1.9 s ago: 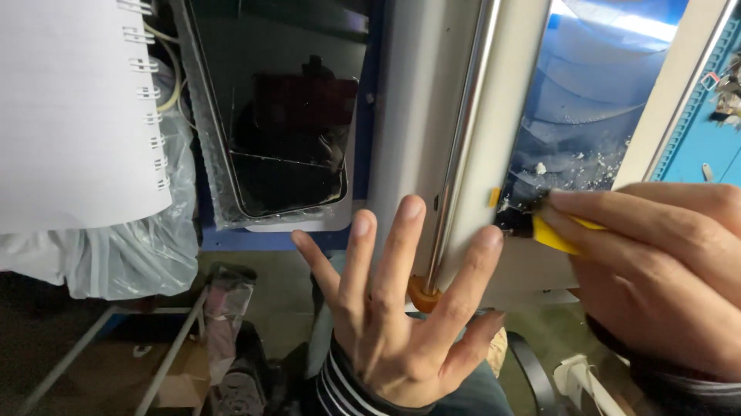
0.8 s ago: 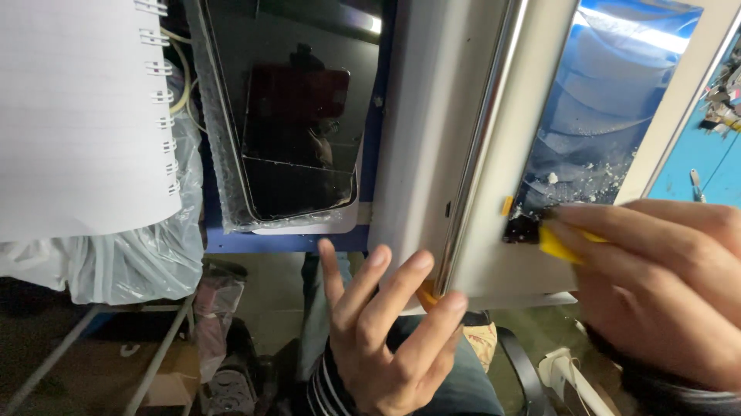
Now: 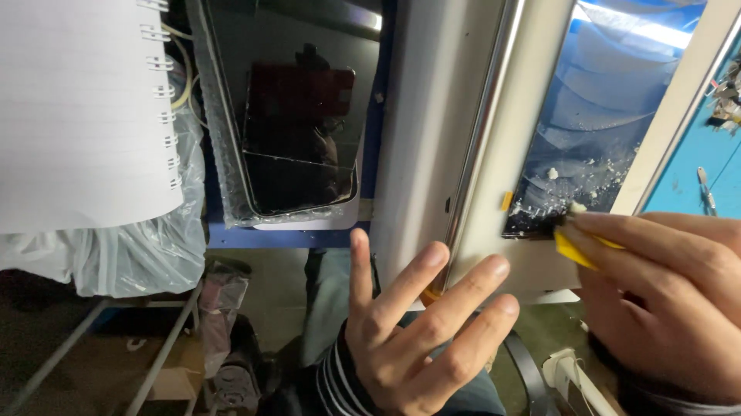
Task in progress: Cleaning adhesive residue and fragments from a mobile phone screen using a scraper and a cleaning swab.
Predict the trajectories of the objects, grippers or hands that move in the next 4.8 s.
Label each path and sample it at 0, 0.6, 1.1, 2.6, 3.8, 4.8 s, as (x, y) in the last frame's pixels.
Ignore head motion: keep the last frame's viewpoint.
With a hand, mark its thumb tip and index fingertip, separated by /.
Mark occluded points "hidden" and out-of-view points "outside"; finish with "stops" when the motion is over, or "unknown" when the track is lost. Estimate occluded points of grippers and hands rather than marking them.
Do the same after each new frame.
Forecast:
yellow plastic scraper card: (578, 246) (556, 255) (564, 246) (563, 261) (581, 258) (552, 205)
left hand: (509, 295)/(506, 305) (509, 296)/(503, 307) (506, 309)/(494, 317) (498, 310)/(493, 320) (506, 306)/(498, 316) (512, 312)/(509, 324)
right hand: (580, 238)/(577, 246) (552, 250)/(553, 251) (562, 236)/(563, 245) (560, 253)/(565, 261) (577, 262)/(585, 244) (551, 196)/(558, 199)

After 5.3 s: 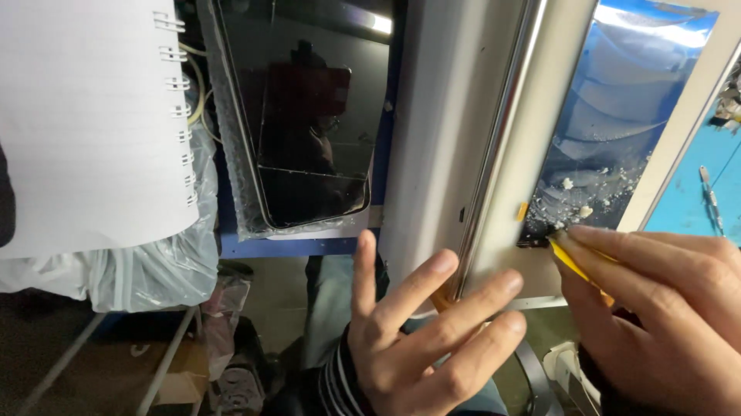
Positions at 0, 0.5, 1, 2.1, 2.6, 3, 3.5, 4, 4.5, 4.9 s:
yellow plastic scraper card: (573, 258) (556, 221) (594, 275) (604, 293) (591, 303) (566, 299) (583, 257) (583, 257) (596, 266) (600, 257)
left hand: (520, 319)/(514, 322) (537, 320)/(532, 321) (536, 312)/(536, 323) (597, 301)/(601, 330) (583, 296)/(595, 325) (553, 304)/(539, 317) (506, 291)/(509, 291) (511, 291)/(507, 295) (518, 297)/(514, 294) (510, 295)/(510, 296)
right hand: (567, 257)/(576, 257) (540, 208)/(557, 213) (577, 276)/(604, 271) (608, 374)/(627, 289) (570, 309)/(596, 305) (519, 306)/(541, 297) (558, 242)/(574, 242) (557, 248)/(570, 244) (553, 262)/(573, 257) (568, 248)/(579, 259)

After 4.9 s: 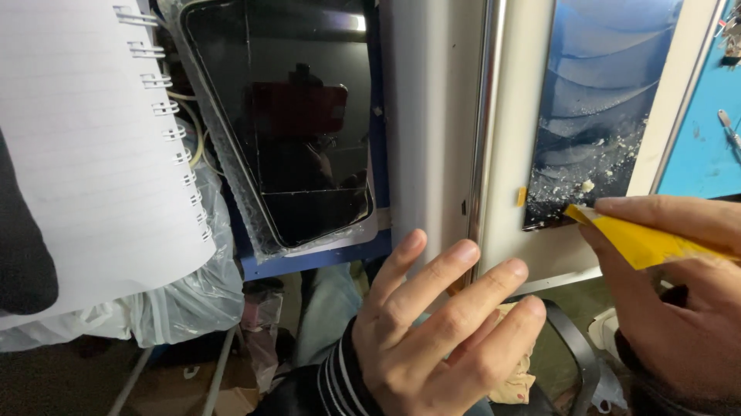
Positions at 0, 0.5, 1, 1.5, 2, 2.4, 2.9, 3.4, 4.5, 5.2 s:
yellow plastic scraper card: (634, 240) (628, 251) (638, 250) (606, 238) (647, 252) (634, 241) (638, 249) (613, 231) (608, 235) (617, 250)
left hand: (537, 305)/(534, 310) (528, 301)/(537, 292) (531, 297)/(540, 294) (537, 305)/(554, 278) (533, 304)/(536, 304) (534, 308)/(541, 305) (534, 311)/(540, 309) (540, 309)/(551, 296) (535, 315)/(540, 303) (529, 313)/(523, 319)
right hand: (596, 235)/(611, 247) (591, 242)/(603, 252) (599, 236)/(597, 224) (557, 231)/(555, 215) (587, 244)/(579, 240) (579, 231)/(568, 220) (584, 245)/(573, 238) (553, 232)/(582, 239) (553, 238)/(558, 231) (568, 253)/(558, 238)

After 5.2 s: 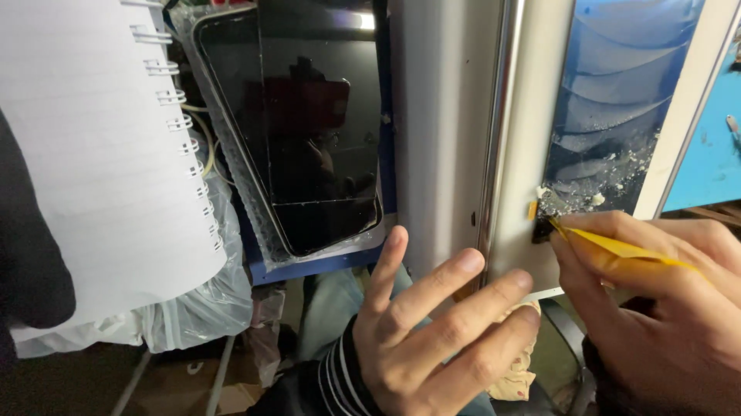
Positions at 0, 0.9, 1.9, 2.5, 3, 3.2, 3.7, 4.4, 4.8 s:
yellow plastic scraper card: (623, 248) (619, 231) (624, 246) (611, 255) (614, 229) (609, 211) (636, 274) (617, 268) (587, 224)
left hand: (536, 310)/(531, 315) (531, 316)/(533, 316) (532, 309)/(530, 318) (528, 311)/(525, 314) (536, 312)/(535, 317) (532, 318)/(533, 316) (542, 307)/(540, 314) (542, 304)/(540, 306) (548, 307)/(548, 305)
right hand: (575, 251)/(564, 237) (564, 228)/(559, 231) (568, 240)/(562, 230) (557, 251)/(577, 247) (572, 224)/(570, 213) (554, 207)/(573, 211) (585, 276)/(576, 260) (566, 275)/(596, 282) (546, 216)/(557, 225)

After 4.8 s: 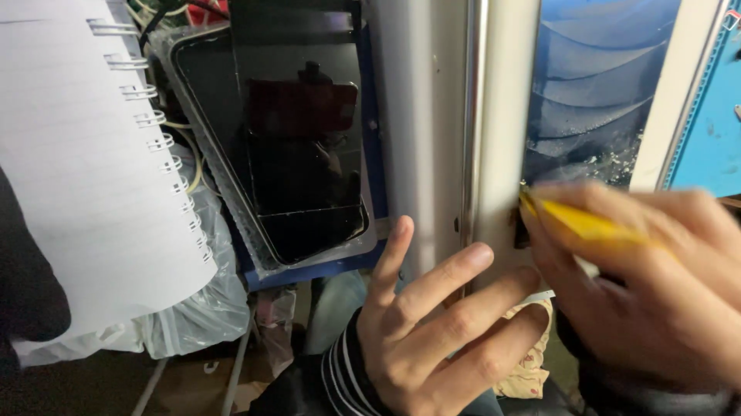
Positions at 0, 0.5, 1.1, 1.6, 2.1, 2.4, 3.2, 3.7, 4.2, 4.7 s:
yellow plastic scraper card: (585, 222) (637, 242) (606, 213) (616, 239) (631, 257) (623, 259) (605, 242) (595, 224) (611, 257) (619, 198)
left hand: (543, 312)/(542, 310) (541, 307)/(541, 313) (540, 314)/(534, 317) (521, 314)/(522, 308) (525, 308)/(521, 312) (523, 308)/(520, 314) (530, 311)/(528, 317) (532, 318)/(530, 315) (526, 311)/(526, 310) (534, 313)/(530, 313)
right hand: (542, 213)/(552, 223) (587, 244)/(570, 227) (554, 213)/(572, 210) (566, 240)/(553, 225) (578, 258)/(564, 257) (576, 264)/(563, 251) (558, 242)/(563, 215) (538, 217)/(565, 228) (556, 244)/(577, 247) (540, 203)/(582, 199)

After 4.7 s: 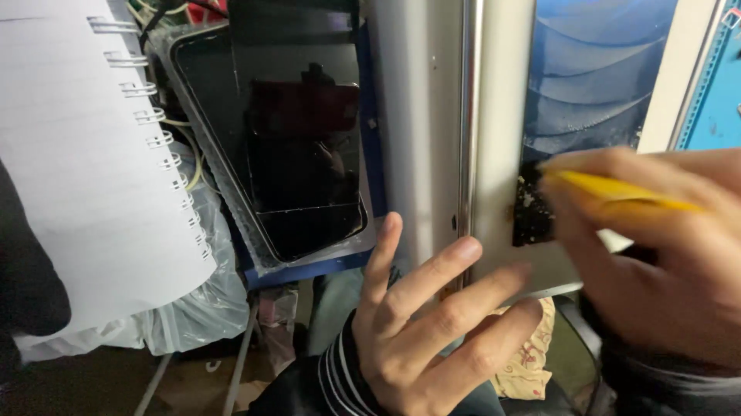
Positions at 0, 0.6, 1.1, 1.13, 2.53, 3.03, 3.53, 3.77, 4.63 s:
yellow plastic scraper card: (619, 192) (611, 217) outside outside hidden hidden hidden hidden hidden
thin metal blade tool: (735, 117) (735, 117) (735, 117) (735, 117) hidden hidden (669, 322) (660, 309) (656, 309)
left hand: (536, 305)/(533, 305) (539, 318)/(546, 324) (533, 305)/(537, 306) (534, 308)/(540, 308) (631, 351)/(668, 372) (653, 351)/(673, 365) (630, 334)/(646, 335) (623, 314)/(632, 320) (612, 291)/(635, 304)
right hand: (542, 198)/(584, 193) (554, 218)/(577, 194) (705, 221)/(736, 185) (718, 229)/outside unknown

